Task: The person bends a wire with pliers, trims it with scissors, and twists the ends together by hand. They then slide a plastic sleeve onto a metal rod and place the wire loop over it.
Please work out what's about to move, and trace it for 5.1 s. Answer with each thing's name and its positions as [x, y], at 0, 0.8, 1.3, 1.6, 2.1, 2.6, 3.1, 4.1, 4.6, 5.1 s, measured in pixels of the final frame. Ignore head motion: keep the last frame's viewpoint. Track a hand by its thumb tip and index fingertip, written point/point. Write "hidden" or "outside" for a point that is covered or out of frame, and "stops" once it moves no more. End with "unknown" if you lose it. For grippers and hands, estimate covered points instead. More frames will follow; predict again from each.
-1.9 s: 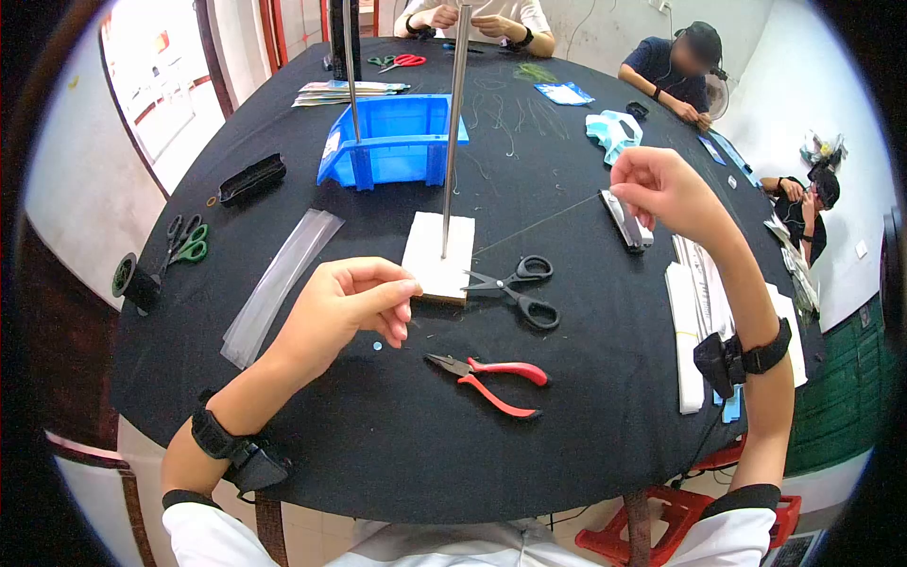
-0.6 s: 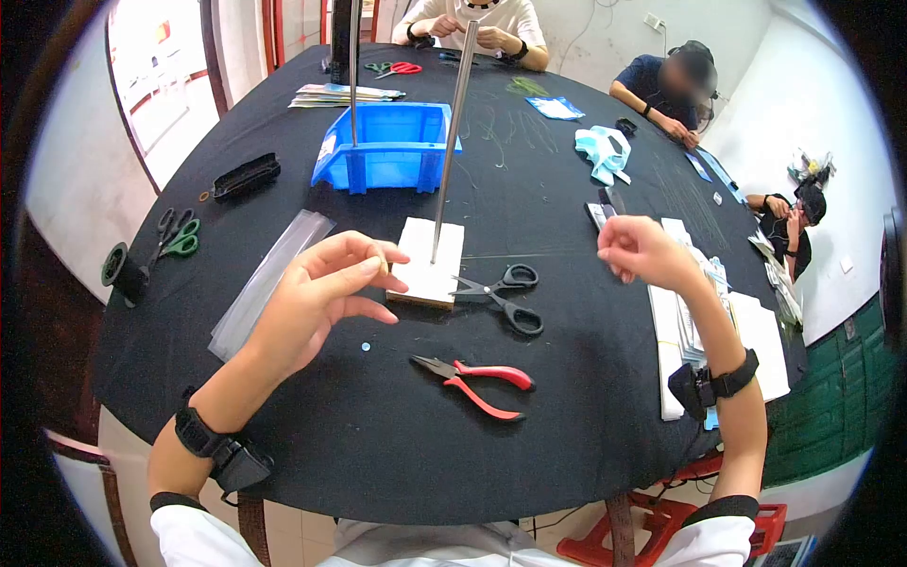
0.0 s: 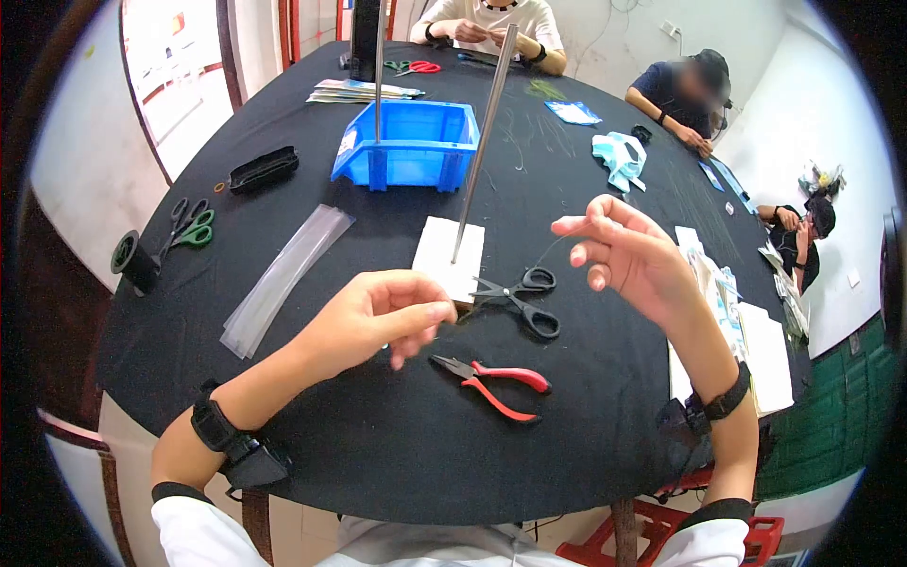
red-handled needle-nose pliers: [482, 378] [482, 378] [482, 378] [482, 378] [482, 378] [482, 378] [480, 373] [490, 333] [500, 362] [498, 339]
thin green wire with hooked ends: [522, 278] [458, 307] [466, 274] [469, 279] [470, 346] [464, 311] [439, 301] [448, 303] [458, 316] [458, 318]
left hand: [437, 309]/[441, 314] [441, 296]/[451, 327] [395, 246]/[414, 270] [382, 234]/[419, 236] [451, 335]/[458, 346] [442, 324]/[446, 344] [427, 302]/[432, 324] [433, 308]/[439, 333] [439, 320]/[441, 341] [448, 330]/[451, 357]
right hand: [604, 217]/[601, 224] [469, 333]/[439, 301] [526, 268]/[516, 283] [512, 292]/[505, 308] [498, 349]/[488, 353] [509, 296]/[502, 281] [499, 406]/[508, 386] [497, 329]/[484, 378] [507, 376]/[543, 402] [513, 326]/[544, 375]

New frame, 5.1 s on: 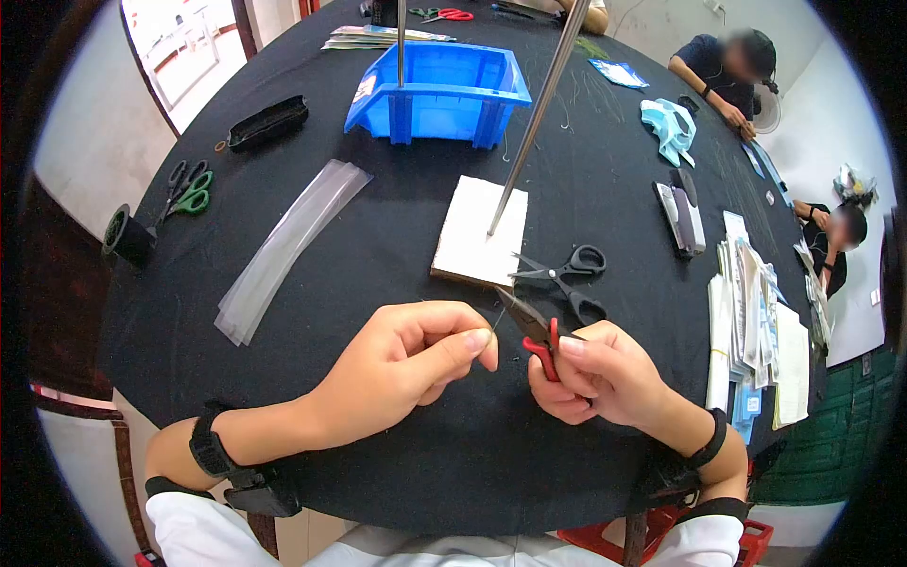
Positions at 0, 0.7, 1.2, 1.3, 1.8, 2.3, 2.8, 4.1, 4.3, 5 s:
red-handled needle-nose pliers: [544, 342] [551, 334] [547, 345] [548, 346] [545, 350] [552, 337] [544, 352] [529, 360] stops
thin green wire with hooked ends: [499, 319] [499, 315] [500, 322] [498, 324] [497, 331] [489, 312] [478, 328] [523, 288] [555, 234] [541, 229]
left hand: [486, 335]/[487, 367] [480, 341]/[486, 365] [482, 341]/[490, 364] [477, 340]/[485, 364] [477, 356]/[486, 367] [466, 325]/[475, 343] [453, 309]/[464, 319] [433, 262]/[466, 265] [424, 242]/[456, 241] [479, 352]/[519, 356]
right hand: [567, 332]/[596, 393] [560, 342]/[576, 390] [551, 358]/[569, 399] [551, 356]/[569, 399] [554, 363]/[566, 395] [556, 364]/[552, 369] [551, 383]/[572, 374] [586, 277]/[573, 292] [653, 217]/[630, 232] [604, 173]/[567, 180]

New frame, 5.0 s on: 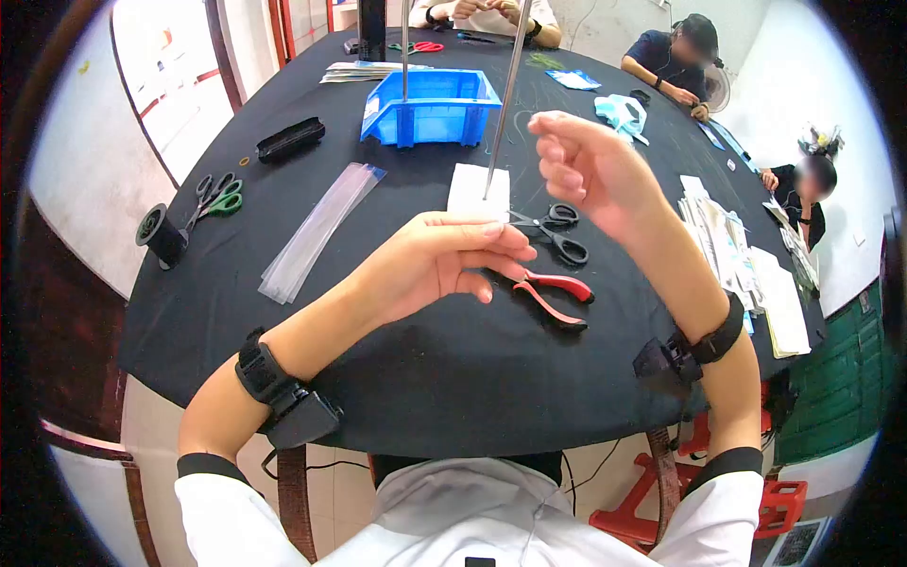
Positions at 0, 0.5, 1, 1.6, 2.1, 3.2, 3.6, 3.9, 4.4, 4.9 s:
thin green wire with hooked ends: [516, 149] [533, 160] [546, 157] [602, 126] hidden hidden hidden hidden hidden hidden
left hand: [492, 225]/[519, 239] [493, 230]/[517, 248] [493, 237]/[516, 251] [491, 233]/[508, 254] [464, 221]/[453, 172] [452, 222]/[454, 211] stops
right hand: [545, 115]/[526, 125] [575, 98]/[559, 108] [589, 95]/[573, 111] [632, 65]/[628, 79] [543, 80]/[543, 91] [778, 389]/[790, 392] [743, 384]/[759, 385] [731, 418]/[749, 409] [731, 430]/[756, 406] [644, 178]/[654, 155]

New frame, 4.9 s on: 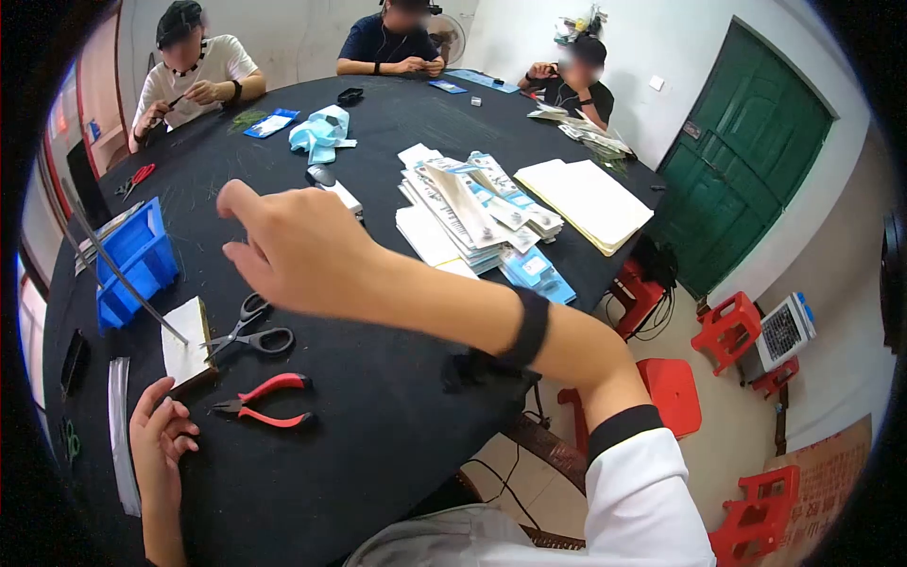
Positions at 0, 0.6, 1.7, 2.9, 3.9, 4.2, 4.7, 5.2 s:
thin green wire with hooked ends: hidden hidden hidden [228, 320] [262, 273] [245, 296] [177, 408] [168, 396]
left hand: [166, 395]/[169, 381] [172, 401]/[179, 385] [146, 395]/[144, 368] [141, 403]/[155, 409] [153, 407]/[167, 413] [156, 412]/[173, 416] [160, 409]/[178, 411] [128, 400]/[165, 407]
right hand: [241, 257]/[242, 221] [231, 243]/[238, 235] [102, 90]/[120, 90] [313, 265]/[315, 260] [418, 98]/[420, 100] [365, 159]/[369, 145] [185, 408]/[188, 414] [197, 402]/[205, 398]

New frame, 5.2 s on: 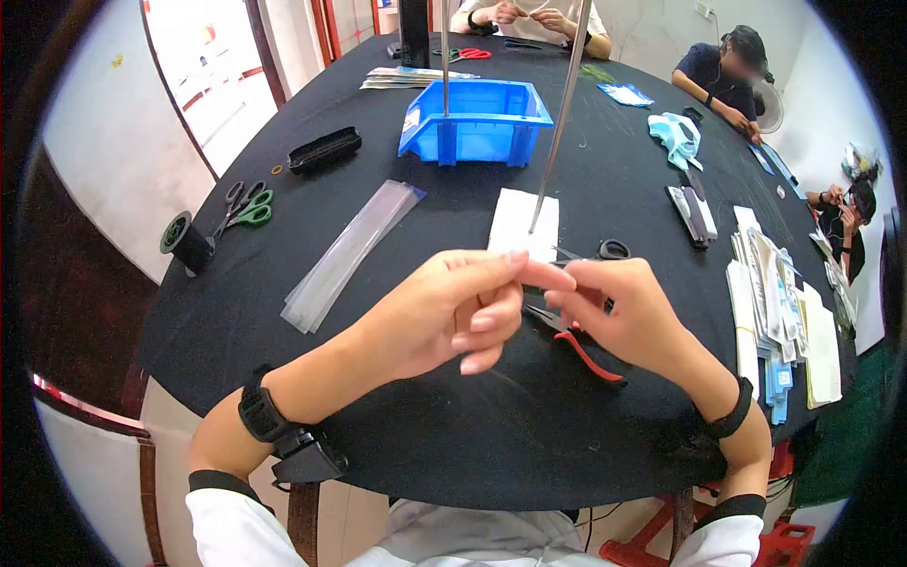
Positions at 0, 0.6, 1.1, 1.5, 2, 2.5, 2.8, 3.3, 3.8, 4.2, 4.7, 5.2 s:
red-handled needle-nose pliers: [568, 330] [568, 330] [568, 330] [568, 330] [568, 330] [568, 330] [568, 330] [568, 330] [574, 315] [577, 321] [575, 302] [575, 311]
thin green wire with hooked ends: [546, 276] [541, 322] [542, 307] [557, 303] [551, 267] [544, 314] [544, 318] [543, 306] [528, 293] [516, 285] stops
left hand: [513, 248]/[559, 289] [534, 326]/[534, 345] [520, 277]/[542, 310] [543, 314]/[550, 353] [498, 232]/[542, 259] [539, 321]/[543, 342] [544, 330]/[549, 343] [534, 314]/[544, 326] [520, 300]/[537, 321] [511, 291]/[528, 307] [509, 294]/[525, 299] [508, 304]/[522, 297]
right hand: [559, 302]/[563, 302] [553, 351]/[547, 340] [572, 322]/[577, 319] [587, 304]/[589, 301] [572, 306]/[573, 303] [571, 329]/[572, 320] [575, 335]/[561, 322] [570, 321]/[582, 296] [578, 339]/[586, 324] [576, 341]/[573, 338] [577, 328]/[576, 299] [583, 329]/[589, 310]

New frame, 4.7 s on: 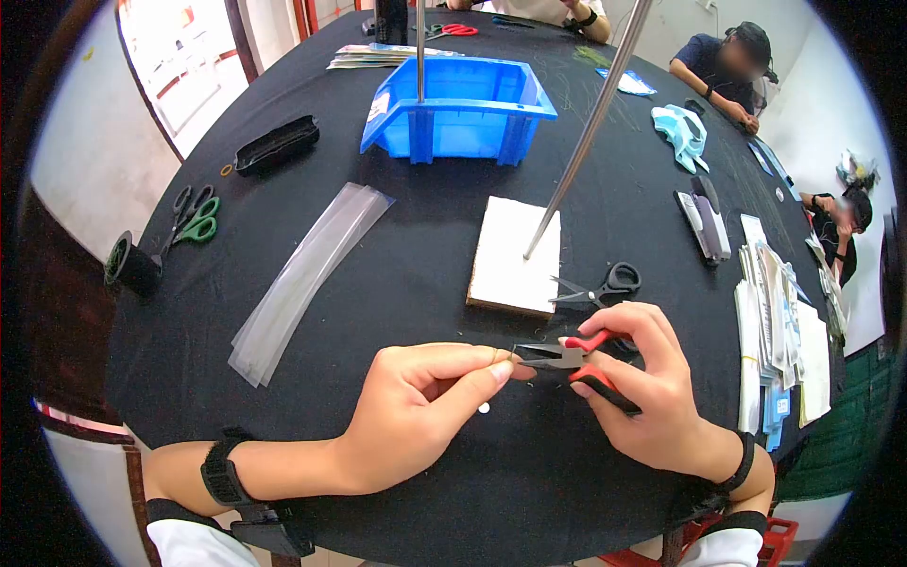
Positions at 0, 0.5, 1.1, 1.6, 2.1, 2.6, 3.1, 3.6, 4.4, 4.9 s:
red-handled needle-nose pliers: [582, 359] [581, 367] [589, 374] [587, 375] [587, 375] [583, 377] [590, 373] [588, 380] [579, 398] [583, 402]
thin green wire with hooked ends: [510, 354] [508, 354] [516, 358] [517, 359] [516, 358] [519, 361] [519, 361] [515, 353] [524, 366] [512, 375]
left hand: [502, 366]/[522, 364] [501, 375]/[518, 361] [505, 381]/[516, 371] [506, 378]/[518, 382] [508, 372]/[518, 389] [507, 378]/[515, 392] [504, 363]/[513, 376] [506, 363]/[510, 359] [507, 386]/[509, 379] [506, 393]/[512, 350]
right hand: [583, 390]/[586, 360] [589, 389]/[599, 372] [571, 404]/[597, 391] [571, 406]/[595, 394] [570, 407]/[594, 394] [571, 410]/[576, 395] [574, 403]/[597, 390] [577, 421]/[581, 400] [570, 436]/[579, 418] [581, 437]/[584, 427]

